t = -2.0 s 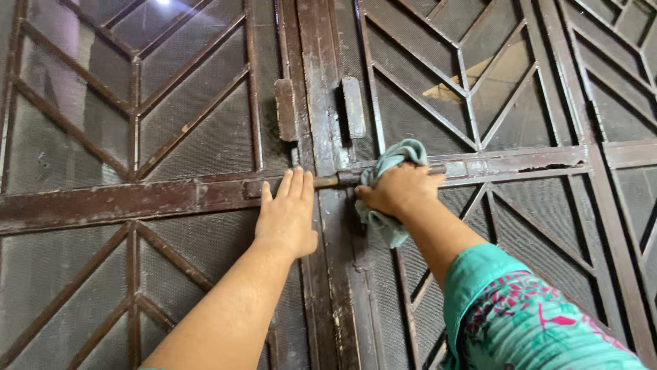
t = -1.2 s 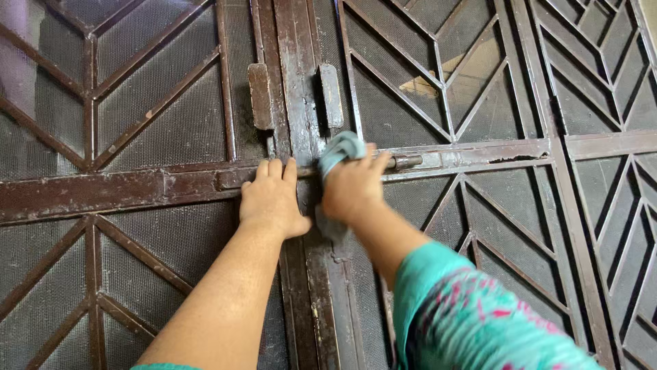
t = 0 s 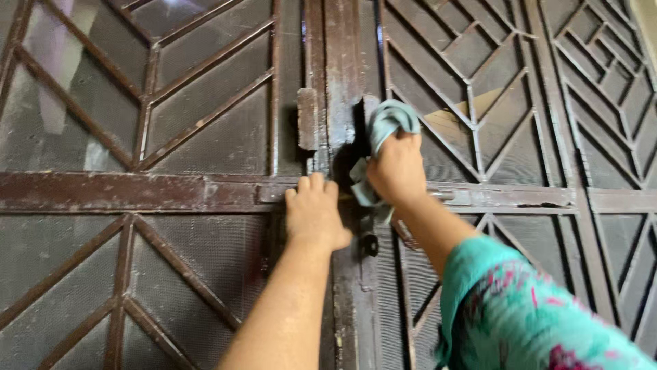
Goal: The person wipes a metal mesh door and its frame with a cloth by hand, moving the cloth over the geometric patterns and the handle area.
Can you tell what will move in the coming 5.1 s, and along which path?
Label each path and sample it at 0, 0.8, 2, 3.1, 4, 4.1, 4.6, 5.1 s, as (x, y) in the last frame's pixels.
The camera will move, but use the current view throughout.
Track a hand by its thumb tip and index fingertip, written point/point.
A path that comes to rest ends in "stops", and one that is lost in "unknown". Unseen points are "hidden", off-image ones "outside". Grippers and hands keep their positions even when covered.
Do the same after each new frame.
light blue cloth: (386, 142) (377, 136) (374, 140) (371, 151) (378, 159) (386, 164) (423, 228) (415, 228)
left hand: (344, 235)/(327, 189) (342, 215)/(330, 186) (342, 206)/(331, 184) (339, 208)/(329, 189) (352, 219)/(325, 177) (351, 224)/(327, 179) (375, 290)/(356, 233) (375, 312)/(357, 238)
right hand: (374, 156)/(376, 136) (359, 126)/(381, 127) (357, 137)/(377, 133) (362, 140)/(367, 137) (358, 152)/(375, 150) (365, 169)/(373, 163) (414, 214)/(408, 220) (412, 219)/(407, 207)

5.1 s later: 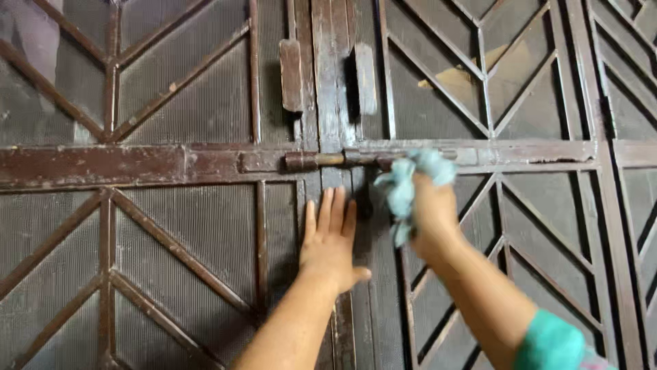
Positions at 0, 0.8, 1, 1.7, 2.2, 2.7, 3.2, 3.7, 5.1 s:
light blue cloth: (411, 187) (400, 193) (391, 200) (395, 114) (370, 91) (366, 67) (371, 105) (395, 127) (367, 94)
left hand: (368, 276)/(348, 200) (369, 277)/(352, 202) (369, 276)/(352, 203) (331, 185)/(318, 136) (319, 158)/(321, 147) (322, 159)/(317, 144) (325, 161)/(319, 144) (336, 176)/(316, 146) (326, 171)/(314, 148)
right hand: (407, 177)/(402, 164) (393, 193)/(392, 186) (381, 201)/(389, 173) (375, 108)/(393, 106) (353, 87)/(372, 84) (339, 67)/(366, 74) (350, 112)/(362, 99) (379, 140)/(396, 139) (338, 78)/(369, 84)

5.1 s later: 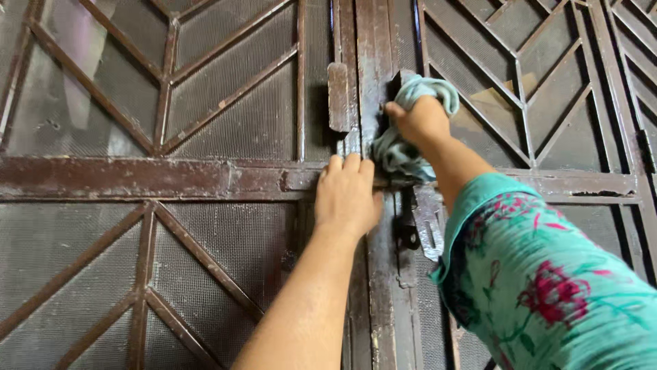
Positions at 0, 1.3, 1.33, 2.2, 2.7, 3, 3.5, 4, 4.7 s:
light blue cloth: (414, 123) (406, 123) (406, 120) (410, 105) (409, 88) (411, 60) (421, 23) (363, 62) (390, 17)
right hand: (386, 107)/(414, 113) (394, 105)/(396, 104) (393, 107)/(396, 105) (394, 101)/(404, 99) (398, 80)/(403, 84) (392, 58)/(401, 62) (403, 32)/(405, 32) (338, 75)/(354, 57) (357, 36)/(364, 24)

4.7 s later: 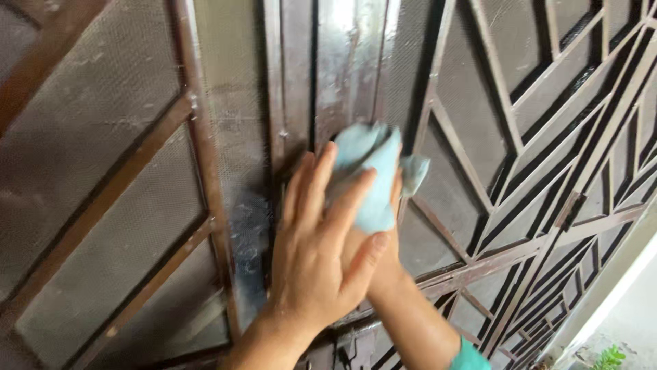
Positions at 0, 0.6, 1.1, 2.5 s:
light blue cloth: (370, 175) (397, 217) (450, 127) (332, 30)
left hand: (383, 234)/(367, 172) (386, 200)/(377, 185) (459, 130)/(425, 99) (325, 72)/outside
right hand: (313, 215)/(325, 173) (401, 280)/(418, 229) (419, 149)/(457, 100) (266, 77)/outside

